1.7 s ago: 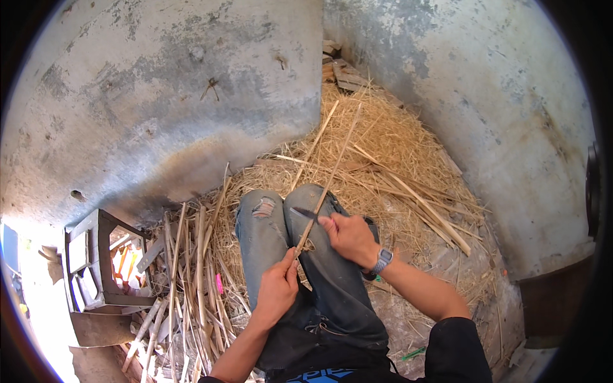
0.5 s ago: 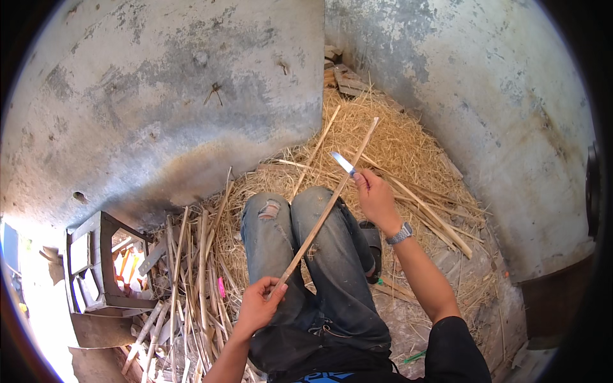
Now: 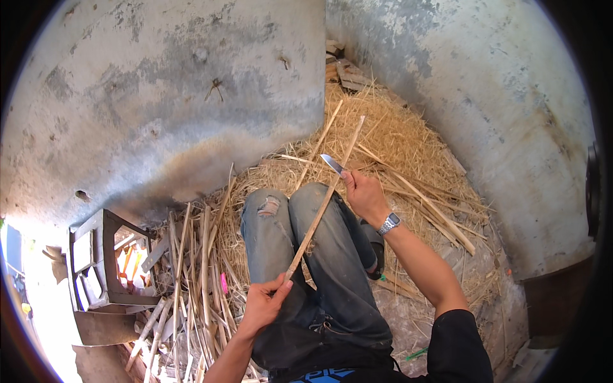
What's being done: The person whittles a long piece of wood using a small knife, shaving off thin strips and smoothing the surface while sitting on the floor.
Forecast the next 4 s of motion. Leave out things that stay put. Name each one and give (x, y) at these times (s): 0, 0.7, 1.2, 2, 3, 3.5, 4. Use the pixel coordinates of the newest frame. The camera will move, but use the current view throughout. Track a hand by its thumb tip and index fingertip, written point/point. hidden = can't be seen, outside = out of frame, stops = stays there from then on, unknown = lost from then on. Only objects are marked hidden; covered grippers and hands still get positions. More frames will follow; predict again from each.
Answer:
long thin wooden strip: (321, 211) (319, 204) (314, 197) (318, 182) (320, 211) (325, 215) (317, 223)
small knife with pink handle: (340, 170) (317, 216) (337, 202) (328, 193) (326, 202) (327, 234) (322, 230)
left hand: (290, 286)/(289, 282) (306, 246)/(310, 260) (296, 241)/(310, 241) (298, 248)/(317, 245) (304, 252)/(314, 260) (304, 251)/(317, 259) (300, 254)/(301, 268)
right hand: (344, 173)/(354, 184) (324, 219)/(335, 226) (327, 211)/(338, 220) (318, 202)/(326, 205) (334, 201)/(345, 212) (335, 232)/(346, 244) (329, 242)/(337, 238)

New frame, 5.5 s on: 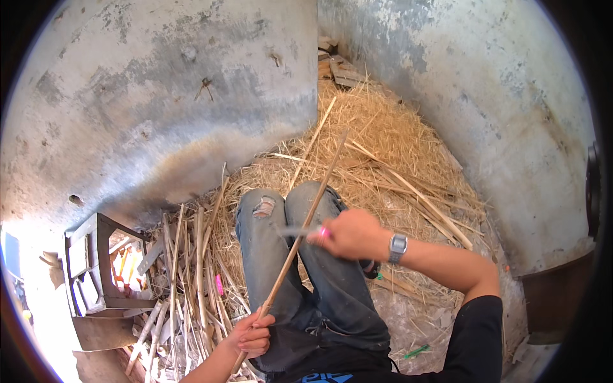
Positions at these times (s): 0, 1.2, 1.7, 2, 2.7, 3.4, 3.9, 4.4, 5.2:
long thin wooden strip: (290, 257) (294, 255) (297, 260) (298, 256) (293, 257) (296, 254) (290, 258) (291, 258) (298, 245)
small knife with pink handle: (309, 232) (353, 155) (417, 125) (362, 158) (426, 115) (311, 243) (343, 167) (391, 124) (356, 154)
left hand: (258, 308)/(252, 327) (251, 316)/(249, 336) (247, 329)/(242, 347) (250, 323)/(246, 342) (244, 325)/(244, 341) (256, 319)/(257, 336) (255, 318)/(256, 335) (256, 341)/(255, 335) (264, 303)/(262, 320)
right hand: (317, 230)/(340, 231) (348, 160)/(363, 171) (414, 123)/(421, 141) (361, 160)/(376, 175) (422, 118)/(427, 136) (317, 248)/(340, 243) (345, 177)/(363, 181) (393, 121)/(397, 140) (360, 149)/(365, 168)

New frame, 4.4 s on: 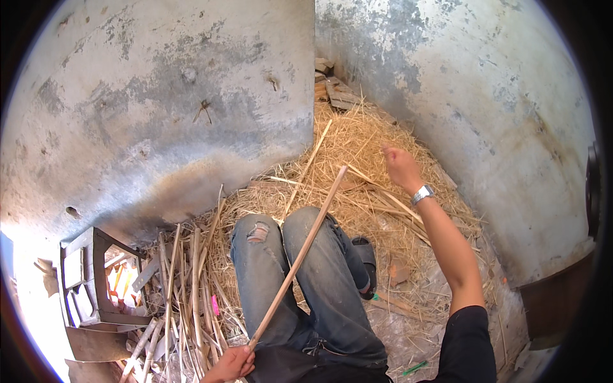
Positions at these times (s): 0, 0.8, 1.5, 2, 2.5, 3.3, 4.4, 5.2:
long thin wooden strip: (286, 282) (293, 269) (302, 265) (305, 256) (303, 256) (306, 247) stops
small knife with pink handle: (385, 148) (350, 179) (347, 191) (346, 179) (335, 197) (343, 178) (315, 223) (340, 183)
left hand: (253, 362)/(252, 355) (260, 325)/(258, 341) (271, 315)/(272, 333) (276, 306)/(278, 324) (280, 302)/(282, 322) (281, 284)/(279, 305) (289, 281)/(296, 301) (293, 288)/(296, 305)
right hand: (387, 146)/(391, 163) (354, 174)/(360, 192) (350, 191)/(360, 212) (347, 179)/(352, 197) (338, 201)/(348, 220) (343, 182)/(346, 198) (322, 227)/(322, 234) (344, 179)/(350, 196)

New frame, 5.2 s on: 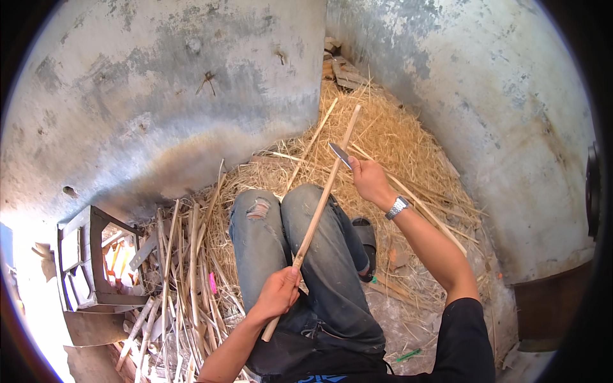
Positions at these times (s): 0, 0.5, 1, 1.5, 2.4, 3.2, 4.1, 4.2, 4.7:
long thin wooden strip: (313, 223) (317, 220) (315, 221) (326, 212) (320, 183) (317, 209) (215, 186) (202, 205) (285, 254)
small knife with pink handle: (347, 161) (321, 215) (322, 207) (350, 205) (327, 229) (316, 213) (299, 208) (312, 187) (343, 177)
left hand: (295, 267)/(298, 286) (298, 264)/(301, 284) (300, 259)/(305, 278) (306, 261)/(310, 279) (299, 250)/(310, 262) (311, 255)/(308, 240) (255, 202)/(257, 184) (260, 212)/(260, 201) (283, 268)/(284, 254)
right hand: (351, 157)/(357, 175) (329, 208)/(339, 224) (329, 205)/(331, 214) (337, 212)/(347, 226) (312, 238)/(317, 242) (325, 213)/(334, 226) (299, 224)/(300, 209) (316, 199)/(314, 189) (344, 178)/(342, 171)

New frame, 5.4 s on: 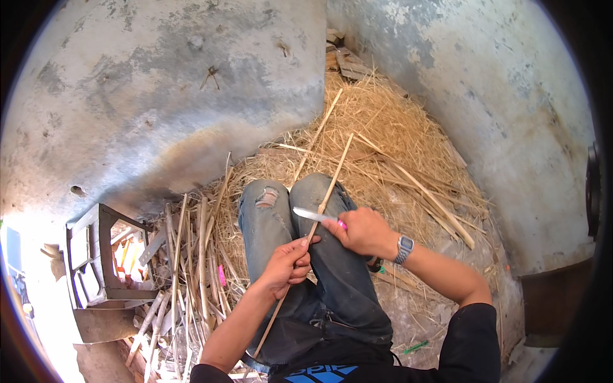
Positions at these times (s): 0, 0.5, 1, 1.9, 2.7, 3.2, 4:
long thin wooden strip: (304, 247) (299, 253) (293, 249) (298, 250) (298, 247) (293, 253) (294, 252)
small knife with pink handle: (324, 219) (337, 193) (344, 198) (332, 177) (321, 179) (314, 208) (329, 184)
left hand: (305, 241)/(318, 240) (303, 245)/(313, 243) (295, 246)/(302, 237) (301, 249)/(305, 238) (299, 249)/(305, 240) (292, 246)/(307, 243) (292, 251)/(304, 246)
right hand: (328, 221)/(350, 229) (340, 192)/(360, 205) (335, 201)/(356, 214) (327, 192)/(351, 199) (328, 172)/(350, 183) (318, 200)/(343, 203) (330, 180)/(353, 189)

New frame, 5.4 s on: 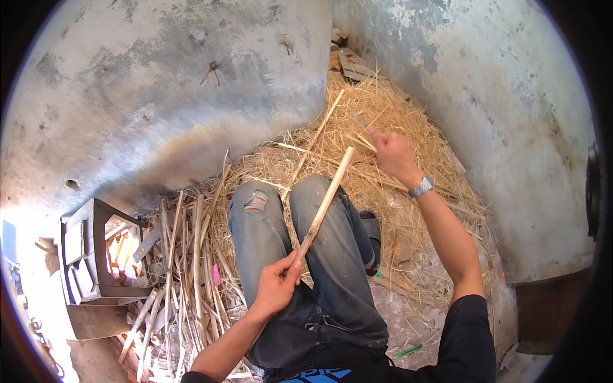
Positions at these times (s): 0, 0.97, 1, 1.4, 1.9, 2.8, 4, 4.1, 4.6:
small knife with pink handle: (368, 128) (363, 158) (364, 158) (340, 185) (317, 198) (330, 194) (316, 222) (336, 176) (349, 152)
left hand: (299, 264)/(301, 250) (290, 272)/(289, 256) (290, 271)/(289, 255) (297, 269)/(297, 251) (294, 267)/(293, 248) (291, 269)/(292, 251) (289, 264)/(296, 252) stops
right hand: (368, 133)/(382, 160) (363, 163)/(374, 184) (361, 168)/(372, 189) (331, 201)/(353, 212) (327, 198)/(350, 207) (340, 192)/(359, 201) (322, 213)/(346, 218) (330, 188)/(351, 196) (352, 157)/(370, 174)

